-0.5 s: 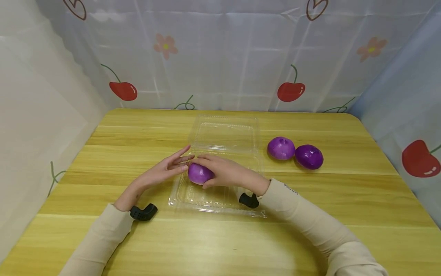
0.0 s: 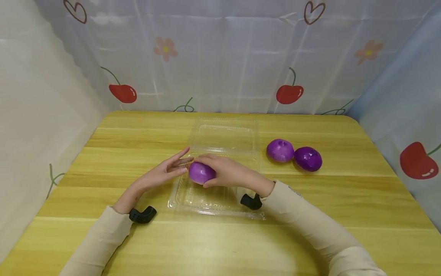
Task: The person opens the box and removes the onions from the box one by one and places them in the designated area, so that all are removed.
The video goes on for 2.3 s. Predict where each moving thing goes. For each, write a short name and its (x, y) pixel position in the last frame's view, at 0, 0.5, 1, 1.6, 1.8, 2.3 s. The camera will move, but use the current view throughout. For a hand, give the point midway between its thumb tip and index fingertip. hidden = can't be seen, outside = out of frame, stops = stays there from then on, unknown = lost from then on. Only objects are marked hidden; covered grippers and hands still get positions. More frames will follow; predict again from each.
light purple onion: (203, 172) (224, 160) (264, 155) (283, 164) (286, 168) (287, 171)
right hand: (201, 173) (223, 162) (264, 157) (282, 166) (285, 170) (286, 174)

